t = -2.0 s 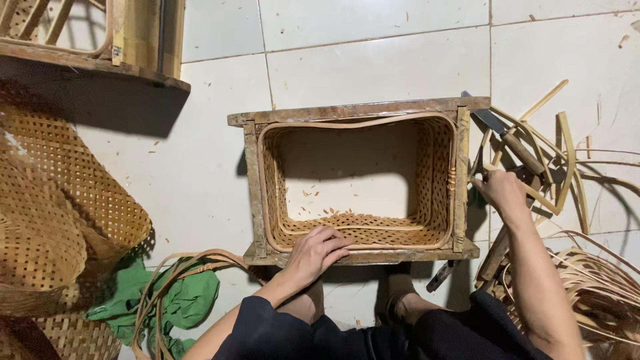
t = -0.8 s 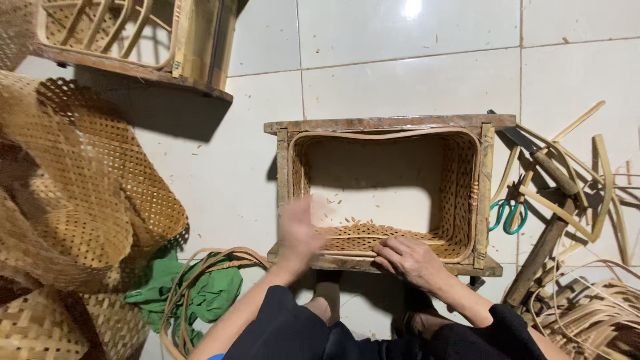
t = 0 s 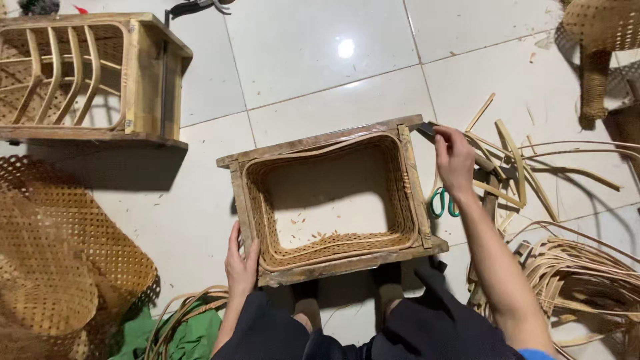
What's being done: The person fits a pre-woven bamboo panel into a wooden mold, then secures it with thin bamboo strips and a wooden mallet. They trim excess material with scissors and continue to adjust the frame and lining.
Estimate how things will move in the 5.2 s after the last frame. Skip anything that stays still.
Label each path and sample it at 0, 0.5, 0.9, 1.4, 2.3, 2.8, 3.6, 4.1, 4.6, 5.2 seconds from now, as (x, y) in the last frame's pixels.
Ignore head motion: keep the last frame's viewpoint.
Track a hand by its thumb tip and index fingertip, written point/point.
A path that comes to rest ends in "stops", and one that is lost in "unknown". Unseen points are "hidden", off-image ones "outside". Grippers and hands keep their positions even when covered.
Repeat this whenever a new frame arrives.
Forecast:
wooden-handled knife: (463, 150) (458, 137) (409, 140) (308, 223) (301, 221) (295, 236) (307, 271) (295, 244) (291, 269) (312, 296)
left hand: (256, 240)/(236, 220) (261, 234)/(248, 216) (265, 223)/(257, 211) (265, 224)/(259, 213) (265, 225)/(260, 214) (259, 228)/(247, 214) (256, 231)/(241, 215) (259, 228)/(244, 214) (263, 227)/(246, 214) (254, 232)/(241, 216)
right hand: (436, 140)/(433, 131) (455, 126)/(457, 127) (398, 131)/(396, 116) (286, 199)/(291, 198) (281, 193)/(286, 194) (280, 206)/(292, 201) (293, 239)/(299, 229) (284, 214)/(294, 214) (286, 231)/(295, 223) (303, 259)/(308, 253)

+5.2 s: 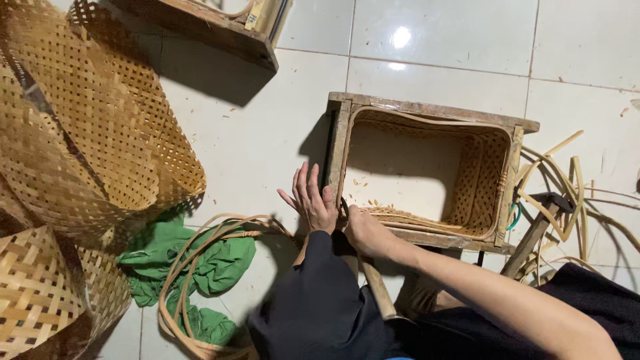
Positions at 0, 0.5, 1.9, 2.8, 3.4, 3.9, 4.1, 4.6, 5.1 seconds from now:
wooden-handled knife: (368, 264) (513, 203) (499, 267) stops
long curved bamboo rim strip: hidden hidden outside outside outside outside (607, 173) (547, 158) (455, 96)
bunch of short bamboo offcuts: (570, 198) (570, 198) (570, 198) (575, 207) (546, 181) stops
left hand: (326, 186)/(315, 166) (337, 204)/(342, 197) (348, 246)/(358, 223) (343, 248)/(349, 223) (346, 244)/(354, 220) (399, 214)/(409, 190) (428, 193)/(438, 176) (393, 162)/(399, 143) (353, 209)/(358, 199)
right hand: (351, 227)/(357, 223) (473, 167)/(466, 145) (548, 281)/(553, 278) (549, 221)/(567, 210) outside outside outside (629, 210)/(613, 189) (408, 230)/(377, 211)

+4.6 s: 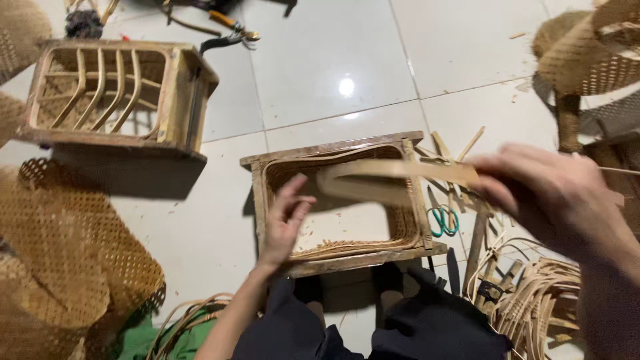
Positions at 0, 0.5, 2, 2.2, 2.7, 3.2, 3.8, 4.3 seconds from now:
long curved bamboo rim strip: (390, 170) (349, 134) (344, 131) (349, 130) (349, 107) (344, 109) (338, 115) (341, 132)
left hand: (303, 207)/(304, 189) (299, 257)/(300, 247) (304, 277)/(291, 258) (306, 278)/(290, 260) (305, 283)/(289, 263) (304, 285)/(291, 265) (307, 286)/(289, 268) (302, 291)/(287, 269)
right hand: (469, 192)/(455, 178) (364, 261)/(329, 251) (326, 262)/(317, 257) (340, 245)/(331, 236) (408, 144)/(410, 149) (415, 145)/(410, 149) (407, 142)/(406, 157) (420, 176)/(417, 170)

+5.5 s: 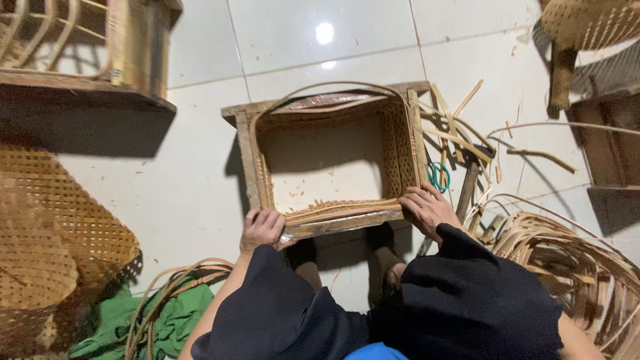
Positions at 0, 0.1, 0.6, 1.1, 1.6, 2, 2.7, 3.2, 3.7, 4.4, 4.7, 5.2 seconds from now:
long curved bamboo rim strip: (332, 83) (331, 81) (333, 80) (340, 77) (330, 83) (332, 88) (318, 113) (322, 116) (326, 135) stops
left hand: (298, 239)/(281, 217) (298, 236)/(282, 213) (300, 233)/(283, 213) (300, 231)/(287, 207) (294, 250)/(282, 221) (299, 245)/(285, 225) (254, 156)/(243, 158) (255, 153)/(238, 154) (256, 153)/(232, 153) (305, 149)/(298, 123) (330, 144)/(338, 125) (334, 145)/(341, 132)
right hand: (409, 214)/(402, 197) (411, 207)/(399, 192) (416, 196)/(400, 192) (406, 205)/(403, 193) (403, 197)/(389, 186) (425, 174)/(404, 155) (338, 104)/(335, 102) (337, 108)/(332, 106) (344, 133)/(332, 131) (349, 137)/(334, 129) (375, 130)/(361, 120) (412, 107)/(393, 94)

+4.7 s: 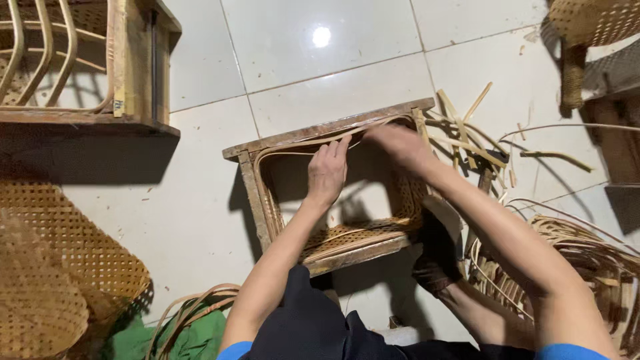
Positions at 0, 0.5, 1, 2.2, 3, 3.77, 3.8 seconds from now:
right hand: (384, 140)/(369, 131) (421, 114)/(400, 103) (403, 110)/(402, 105) (423, 118)/(426, 124) (428, 154)/(441, 147) (419, 166)/(421, 153) (419, 166)/(421, 152)

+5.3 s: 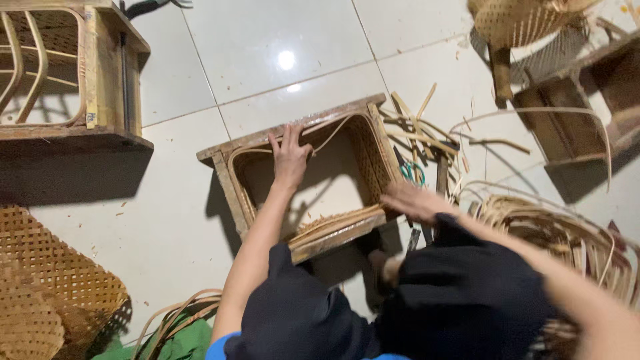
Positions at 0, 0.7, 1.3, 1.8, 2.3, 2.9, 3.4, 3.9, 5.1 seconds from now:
long curved bamboo rim strip: (300, 154) (293, 165) (293, 171) (294, 164) (292, 159) (293, 151) (289, 159) (291, 159) (301, 142)
left hand: (306, 150)/(310, 153) (305, 168)/(298, 168) (323, 159)/(295, 128) (321, 155)/(295, 130) (320, 150)/(295, 129) (318, 148)/(296, 132) (322, 199)/(314, 176) (329, 237)/(329, 229) (338, 248)/(333, 225)
right hand: (405, 203)/(387, 195) (355, 136)/(360, 121) (304, 262)/(311, 253) (302, 256)/(313, 249) (299, 252)/(302, 242) (297, 246)/(301, 239) (358, 222)/(355, 218) (386, 209)/(398, 209) (237, 204)/(245, 206)

